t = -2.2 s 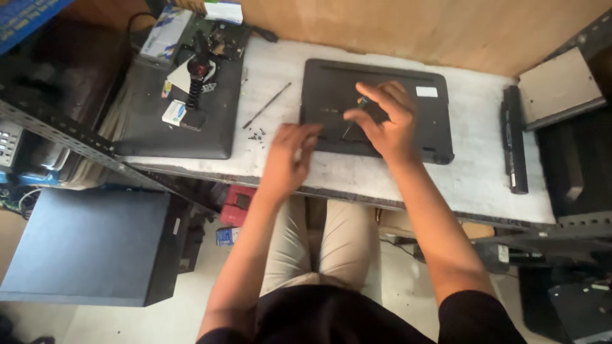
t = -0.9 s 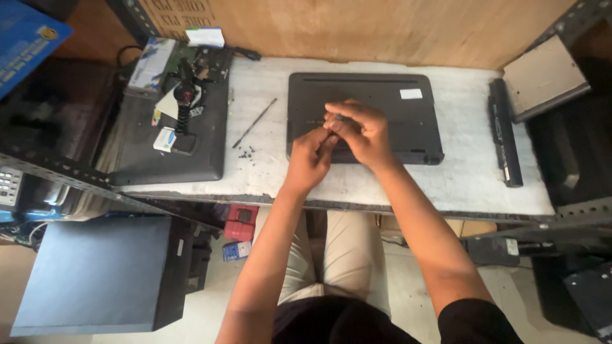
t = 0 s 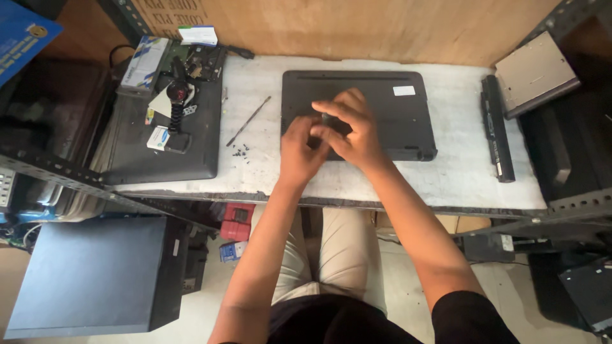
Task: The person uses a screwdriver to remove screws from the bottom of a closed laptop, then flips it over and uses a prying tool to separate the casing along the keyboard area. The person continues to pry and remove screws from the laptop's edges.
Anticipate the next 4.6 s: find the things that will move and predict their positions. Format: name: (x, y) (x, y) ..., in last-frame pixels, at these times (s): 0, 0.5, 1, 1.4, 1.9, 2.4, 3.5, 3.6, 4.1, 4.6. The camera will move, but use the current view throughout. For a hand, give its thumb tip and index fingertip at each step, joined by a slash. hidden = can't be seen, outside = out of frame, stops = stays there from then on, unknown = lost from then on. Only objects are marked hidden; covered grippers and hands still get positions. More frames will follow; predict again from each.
dark grey laptop with white sticker: (357, 115) (357, 115) (357, 115) (357, 115) (357, 115) (357, 115) (359, 114) (360, 112) (367, 88) (369, 89)
dark-handled screwdriver: (325, 120) (333, 118) (335, 120) (348, 112) (389, 100) (407, 96) hidden hidden (461, 94) (462, 95)
left hand: (327, 136)/(321, 121) (336, 141)/(325, 125) (319, 141)/(314, 126) (328, 151)/(325, 139) (249, 164)/(251, 157) (242, 155)/(240, 141) (297, 72)/(285, 87) (292, 68)/(284, 82) (275, 38)/(279, 53) (251, 44)/(278, 55)
right hand: (318, 125)/(316, 101) (320, 121)/(324, 100) (329, 119)/(335, 87) (344, 111)/(358, 79) (386, 89)/(411, 65) (410, 66)/(419, 66) (436, 89)/(432, 89) (434, 87)/(429, 90) (465, 52)/(460, 49) (470, 51)/(464, 53)

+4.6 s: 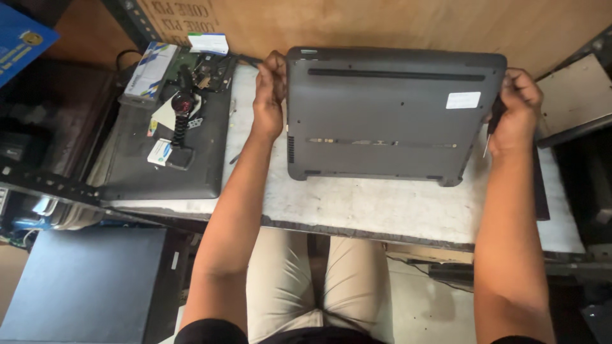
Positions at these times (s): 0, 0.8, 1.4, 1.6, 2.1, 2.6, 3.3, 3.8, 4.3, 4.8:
dark grey laptop with white sticker: (387, 117) (388, 125) (390, 124) (387, 122) (389, 121) (390, 121) (399, 127) (410, 129) stops
dark-handled screwdriver: (492, 126) (512, 125) (505, 136) (500, 138) (494, 132) (492, 135) hidden hidden hidden hidden
left hand: (257, 66)/(287, 77) (262, 78)/(283, 72) (278, 73)/(296, 88) (276, 76)/(291, 84) (269, 76)/(282, 69) (277, 70)/(292, 81) (315, 76)/(304, 64) (492, 140)/(532, 104) (528, 111)/(549, 97) (531, 113)/(548, 97)
right hand: (504, 79)/(497, 80) (527, 88)/(519, 86) (517, 92)/(503, 92) (511, 91)/(501, 93) (510, 86)/(510, 84) (503, 83)/(498, 91) (523, 81)/(503, 91) (550, 86)/(531, 93) (543, 89)/(529, 94) (544, 87)/(527, 93)

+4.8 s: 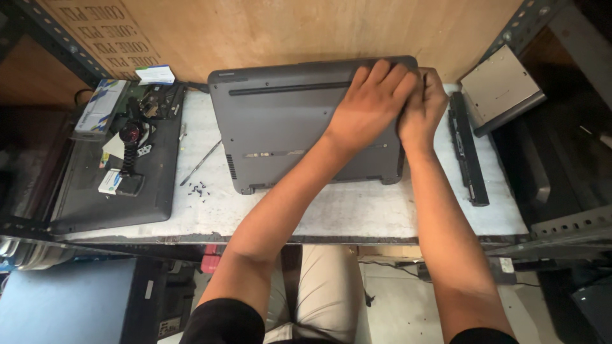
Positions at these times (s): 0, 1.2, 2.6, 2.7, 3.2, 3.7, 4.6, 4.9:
dark grey laptop with white sticker: (311, 124) (322, 128) (304, 151) (301, 150) (305, 149) (311, 149) (299, 126) (297, 132)
left hand: (400, 97)/(407, 81) (274, 96)/(255, 68) (260, 102)/(254, 104) (263, 105)/(257, 106) (263, 101)/(262, 101) (277, 92)/(272, 95) (266, 62)/(257, 60) (255, 68)/(249, 67)
right hand: (417, 73)/(408, 80) (409, 76)/(407, 87) (341, 105)/(339, 98) (315, 108)/(317, 98) (297, 93)/(304, 94) (285, 91)/(297, 94) (280, 54)/(289, 57) (282, 70)/(291, 69)

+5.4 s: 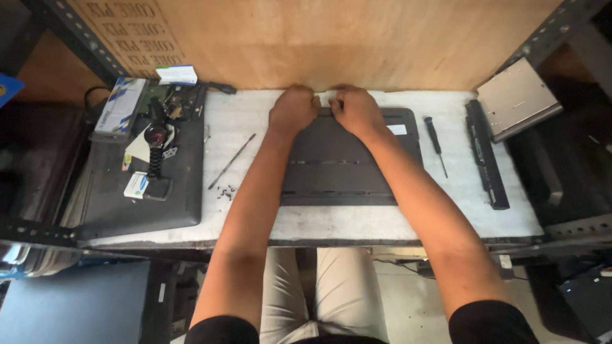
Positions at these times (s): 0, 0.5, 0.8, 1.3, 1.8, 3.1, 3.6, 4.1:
left hand: (319, 98)/(312, 100) (321, 104)/(311, 103) (316, 102)/(311, 101) (322, 99)/(314, 98) (322, 99)/(313, 98) (324, 98)/(316, 101) (323, 99)/(314, 101) (332, 85)/(318, 79)
right hand: (330, 100)/(332, 98) (332, 106)/(336, 104) (327, 102)/(333, 102) (324, 99)/(327, 99) (324, 101)/(331, 102) (325, 103)/(332, 106) (325, 100)/(327, 100) (343, 81)/(351, 78)

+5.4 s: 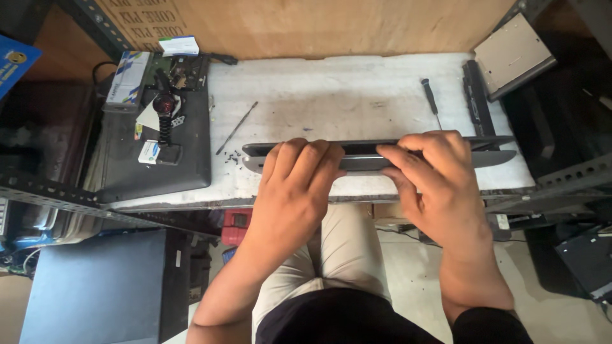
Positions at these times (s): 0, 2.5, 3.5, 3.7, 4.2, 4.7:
dark grey laptop with white sticker: (378, 156) (343, 115) (350, 115) (332, 115) (318, 110) (327, 108)
thin metal prying tool: (237, 128) (237, 128) (237, 128) (237, 128) (227, 130) (328, 90)
left hand: (340, 173)/(338, 145) (306, 173)/(308, 178) (313, 178)/(319, 177) (308, 176)/(315, 176) (298, 175)/(304, 173) (295, 168)/(298, 170)
right hand: (388, 172)/(384, 150) (467, 69)/(473, 75) (403, 115)/(398, 116) (283, 126)/(271, 127) (230, 113)/(233, 115) (304, 129)/(303, 115)

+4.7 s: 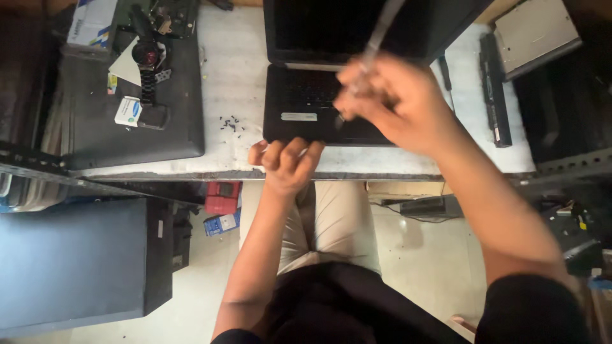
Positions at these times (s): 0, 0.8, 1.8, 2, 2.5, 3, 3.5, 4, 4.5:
dark grey laptop with white sticker: (359, 76) (362, 77) (363, 79) (364, 80) (363, 82) (364, 84) (364, 84) (363, 84) (375, 80)
thin metal prying tool: (369, 55) (389, 102) (394, 98) (393, 101) (395, 102) (412, 107) (406, 116) (523, 118) (559, 132)
left hand: (313, 143)/(319, 147) (317, 144)/(326, 147) (317, 148)/(327, 152) (319, 149)/(327, 154) (317, 151)/(327, 155) (316, 151)/(327, 155) (318, 151)/(328, 156) (317, 150)/(328, 156) (329, 150)/(336, 157)
right hand: (345, 102)/(344, 85) (359, 126)/(365, 119) (365, 124)/(374, 123) (365, 126)/(371, 123) (366, 126)/(375, 124) (381, 129)/(387, 126) (380, 132)/(384, 129) (471, 126)/(462, 122) (524, 136)/(525, 136)

